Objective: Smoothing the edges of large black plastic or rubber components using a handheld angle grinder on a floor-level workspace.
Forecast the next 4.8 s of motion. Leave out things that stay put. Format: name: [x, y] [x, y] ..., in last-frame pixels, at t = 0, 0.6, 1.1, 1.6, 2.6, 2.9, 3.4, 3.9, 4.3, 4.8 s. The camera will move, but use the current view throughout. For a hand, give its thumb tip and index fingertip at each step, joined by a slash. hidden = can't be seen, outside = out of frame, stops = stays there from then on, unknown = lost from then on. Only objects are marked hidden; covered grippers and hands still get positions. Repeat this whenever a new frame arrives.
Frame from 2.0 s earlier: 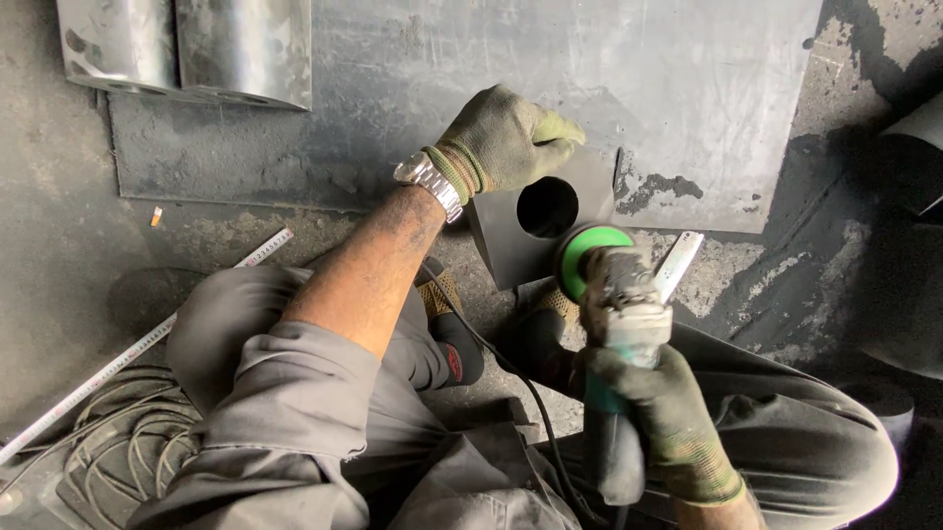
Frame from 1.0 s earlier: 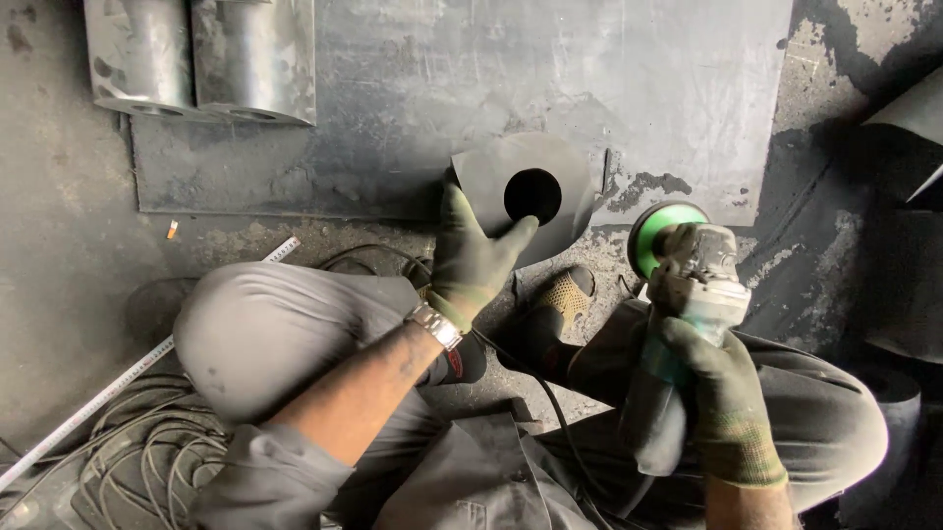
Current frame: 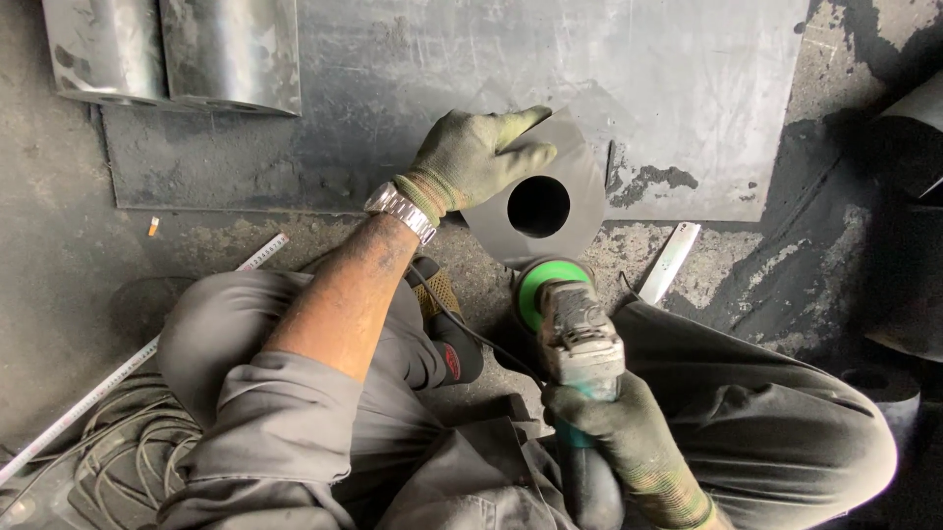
angle grinder with green pad: [582, 365] [620, 346] [603, 356] [574, 371] [562, 366] [579, 350] [553, 360] [538, 351] [565, 343] [577, 356]
left hand: [547, 158]/[539, 111] [546, 150]/[539, 114] [548, 149]/[541, 111] [549, 151]/[540, 112] [543, 145]/[542, 118] [546, 141]/[544, 116] [541, 142]/[543, 121] [534, 139]/[537, 121] stops
right hand: [562, 407]/[559, 387] [600, 376]/[591, 362] [588, 395]/[583, 371] [554, 416]/[554, 385] [540, 410]/[540, 369] [562, 400]/[559, 370] [530, 407]/[532, 372] [515, 391]/[517, 368] [558, 392]/[548, 358] [553, 392]/[554, 374]

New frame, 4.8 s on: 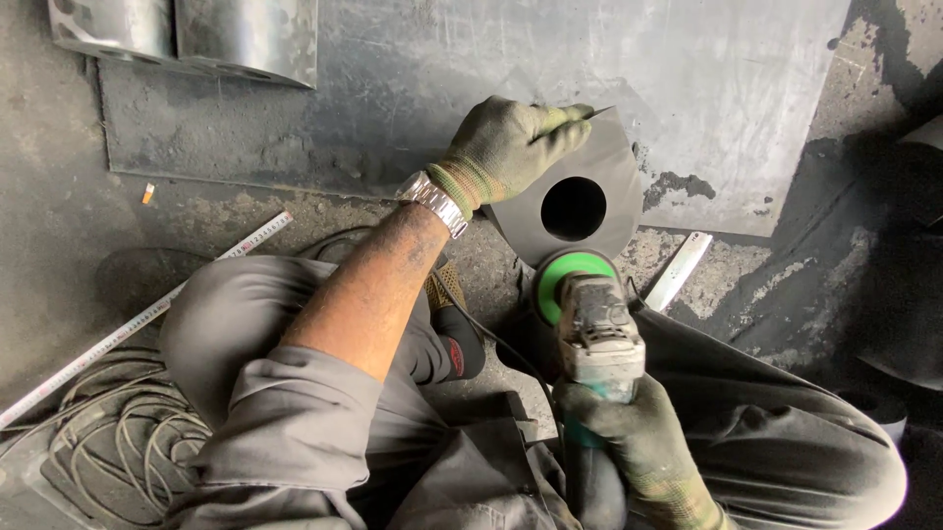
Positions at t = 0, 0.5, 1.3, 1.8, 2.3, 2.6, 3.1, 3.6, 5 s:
angle grinder with green pad: [600, 364] [590, 355] [637, 375] [659, 354] [640, 389] [577, 396] [617, 375] [627, 373] [563, 395]
black rubber block with round bore: [570, 200] [570, 202] [570, 204] [569, 204] [568, 208] [556, 220] stops
left hand: [580, 134]/[584, 118] [586, 137]/[584, 121] [576, 138]/[577, 125] [578, 137]/[581, 125] [549, 182]/[587, 117] [544, 195]/[619, 174] [548, 196]/[618, 168] [543, 194]/[616, 168] [552, 203]/[581, 152]
right hand: [574, 399]/[573, 380] [574, 409]/[568, 369] [626, 422]/[619, 389] [646, 398]/[639, 367] [629, 426]/[621, 400] [552, 436]/[552, 392] [589, 410]/[587, 396] [605, 417]/[597, 394] [538, 440]/[540, 378]

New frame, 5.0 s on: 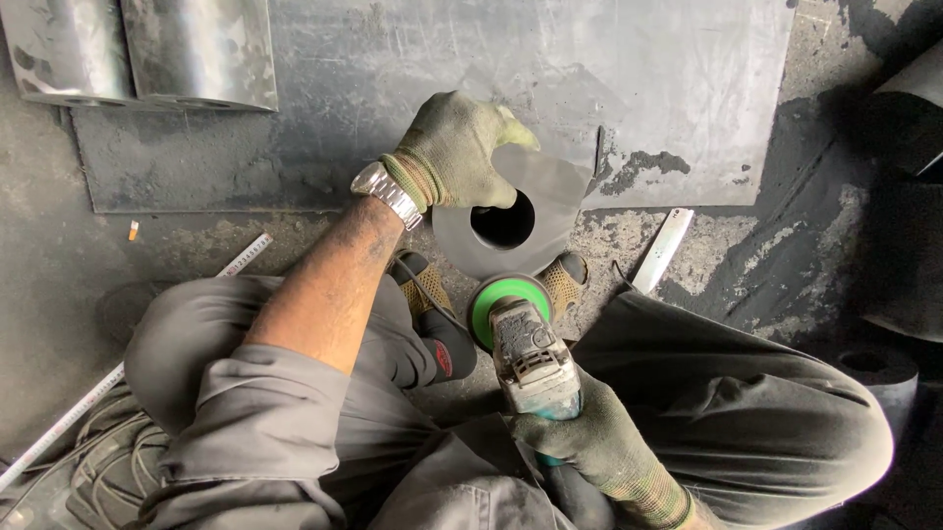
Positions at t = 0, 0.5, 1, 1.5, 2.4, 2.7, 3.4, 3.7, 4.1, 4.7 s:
angle grinder with green pad: [541, 386] [546, 386] [565, 369] [588, 343] [561, 357] [561, 364] [589, 350] [542, 374] [655, 329] [539, 361]
black rubber block with round bore: [508, 213] [508, 213] [509, 213] [511, 215] [514, 213] [508, 220] [486, 220] [486, 221] [492, 210] [492, 211]
left hand: [508, 198]/[532, 145] [504, 194]/[532, 142] [506, 195]/[533, 145] [519, 207]/[534, 150] [540, 138]/[519, 155] [543, 146]/[494, 170] [544, 165]/[529, 156] [546, 166]/[531, 158] [542, 113]/[495, 131] [533, 126]/[531, 115]
right hand: [518, 432]/[519, 372] [526, 433]/[523, 379] [547, 418]/[547, 374] [569, 395]/[567, 367] [549, 410]/[544, 367] [551, 415]/[544, 370] [573, 404]/[568, 368] [527, 425]/[524, 375] [633, 372]/[628, 352] [519, 410]/[520, 372]

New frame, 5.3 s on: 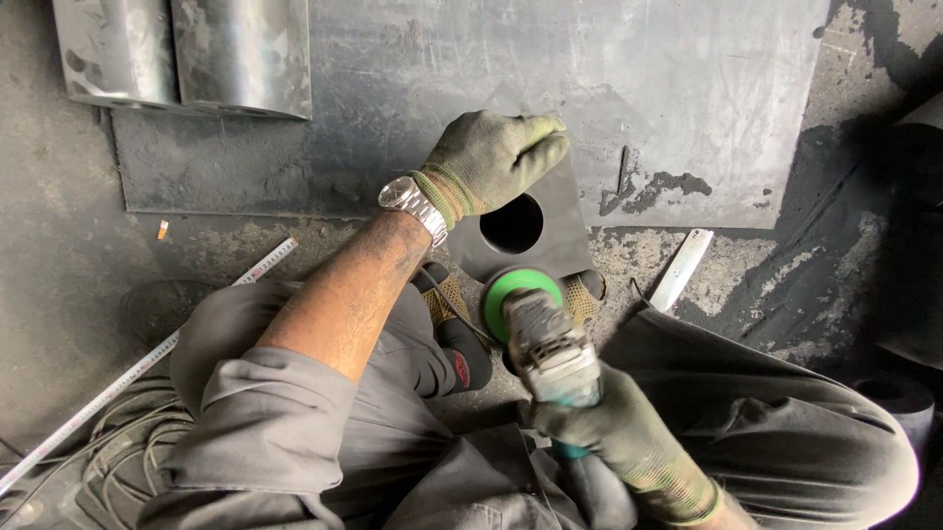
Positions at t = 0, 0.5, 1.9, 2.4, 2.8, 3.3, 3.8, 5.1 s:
angle grinder with green pad: [558, 372] [598, 337] [606, 310] [625, 416] [678, 387] [674, 396] [660, 369] [544, 255]
black rubber block with round bore: [517, 224] [515, 222] [514, 218] [527, 209] [530, 201] [480, 146] [569, 191] [656, 264]
left hand: [563, 145]/[559, 135] [557, 141]/[558, 133] [551, 132]/[551, 128] [553, 117]/[532, 129] [569, 239]/[523, 205] [430, 81]/[410, 106] [483, 157]/[475, 197] [507, 277]/[534, 273]
right hand: [547, 425]/[545, 392] [577, 382]/[576, 354] [589, 351]/[587, 323] [607, 466]/[602, 426] [658, 407]/[646, 399] [667, 417]/[653, 398] [642, 385]/[627, 378] [530, 275]/[521, 266]

